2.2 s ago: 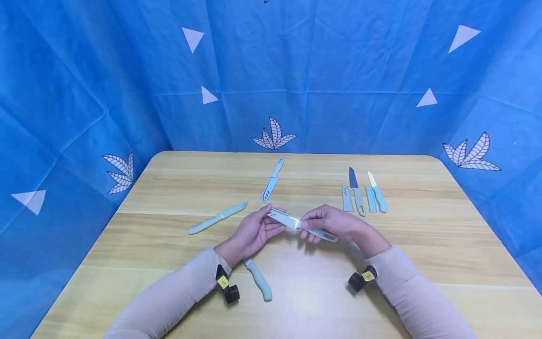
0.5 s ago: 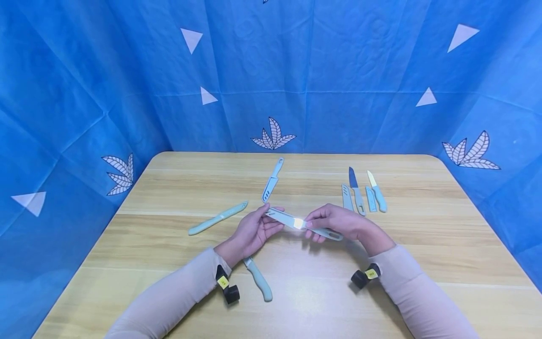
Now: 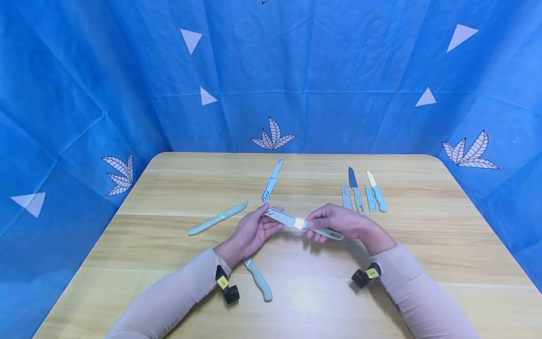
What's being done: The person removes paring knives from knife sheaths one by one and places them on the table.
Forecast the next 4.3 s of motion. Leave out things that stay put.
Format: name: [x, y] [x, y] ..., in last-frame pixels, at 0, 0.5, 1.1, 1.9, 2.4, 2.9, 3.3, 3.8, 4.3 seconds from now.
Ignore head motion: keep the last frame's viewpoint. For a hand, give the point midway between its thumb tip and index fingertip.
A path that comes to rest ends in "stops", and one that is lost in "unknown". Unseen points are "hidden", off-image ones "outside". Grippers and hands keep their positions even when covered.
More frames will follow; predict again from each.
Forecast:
paring knife with pale blue looped handle: [311, 227] [312, 227] [313, 227] [317, 227] [320, 227] [321, 226] [322, 226] [324, 226] [326, 225]
pale blue slotted knife sheath: [280, 218] [280, 216] [278, 216] [276, 213] [274, 211] stops
left hand: [270, 207] [268, 206] [267, 205] [266, 202] [264, 201] stops
right hand: [303, 229] [304, 229] [306, 229] [311, 229] [314, 229] [316, 229] [317, 229] [319, 228] [321, 228]

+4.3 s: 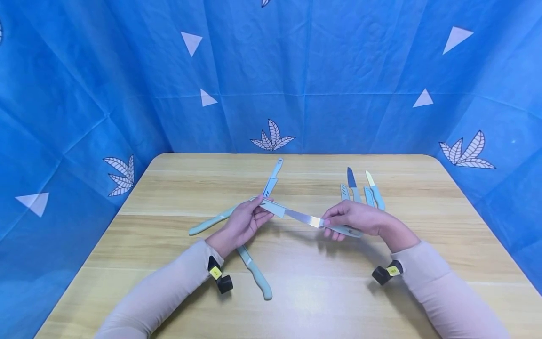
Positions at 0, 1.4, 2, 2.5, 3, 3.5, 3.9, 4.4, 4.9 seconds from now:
paring knife with pale blue looped handle: [325, 224] [332, 218] [333, 214] [336, 210] [337, 204] [338, 200] [338, 196] [339, 193] [340, 189]
pale blue slotted knife sheath: [272, 208] [277, 208] [280, 203] [284, 200] [288, 196] [291, 195] [294, 192] [298, 189] [303, 187]
left hand: [262, 197] [270, 197] [273, 193] [277, 190] [282, 188] [287, 186] [290, 183] [295, 181] [301, 180]
right hand: [320, 227] [331, 223] [332, 218] [333, 213] [334, 208] [335, 204] [334, 199] [335, 197] [336, 191]

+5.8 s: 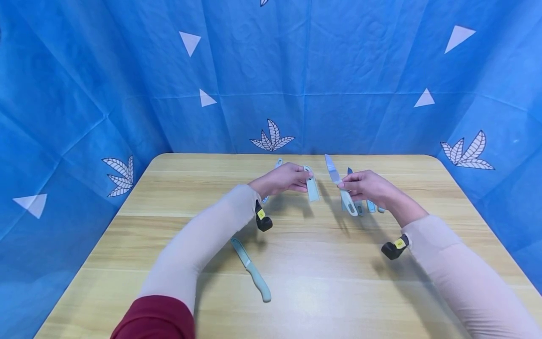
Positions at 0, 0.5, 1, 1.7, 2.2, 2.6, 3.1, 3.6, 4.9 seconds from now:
pale blue slotted knife sheath: [312, 185] [315, 185] [317, 186] [320, 188] [321, 190] [322, 191] [321, 192] [324, 194] [323, 196]
left hand: [309, 178] [314, 177] [316, 180] [319, 182] [319, 184] [318, 186] [318, 188] [321, 191] [320, 194]

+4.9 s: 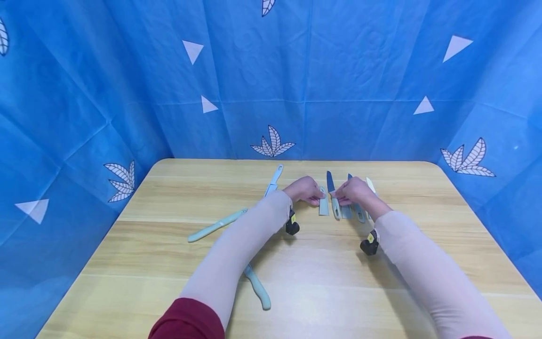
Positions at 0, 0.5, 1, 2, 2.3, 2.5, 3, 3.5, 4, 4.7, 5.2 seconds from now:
left hand: [320, 199] [319, 201] [317, 198] [315, 196] [313, 196] [312, 196] [310, 197] [304, 201] [296, 205] [284, 216] [273, 228]
right hand: [331, 195] [332, 196] [333, 196] [335, 190] [335, 191] [334, 191] [327, 193] [318, 199] [311, 210] [298, 226] [290, 237]

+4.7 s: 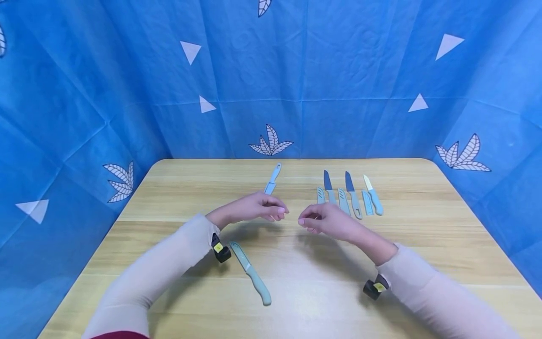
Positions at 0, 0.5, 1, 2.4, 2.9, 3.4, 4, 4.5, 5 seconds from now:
mint green paring knife with sheath: [250, 270] [250, 270] [250, 270] [250, 270] [255, 265] [258, 262] [262, 252] [265, 245] [267, 240]
left hand: [282, 213] [272, 225] [261, 234] [237, 254] [237, 254] [240, 255] [243, 251] [247, 246] [247, 241]
right hand: [296, 223] [288, 233] [278, 243] [256, 274] [258, 278] [266, 273] [270, 257] [275, 247] [276, 243]

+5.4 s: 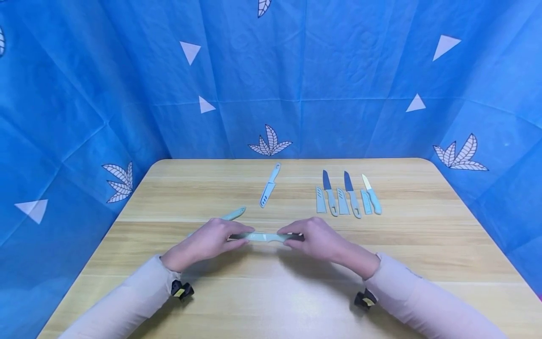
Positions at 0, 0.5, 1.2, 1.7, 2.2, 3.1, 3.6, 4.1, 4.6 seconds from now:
mint green paring knife with sheath: [268, 237] [271, 239] [278, 242] [281, 241] [281, 241] stops
left hand: [248, 238] [252, 237] [259, 238] [263, 236] [262, 234] [264, 228] stops

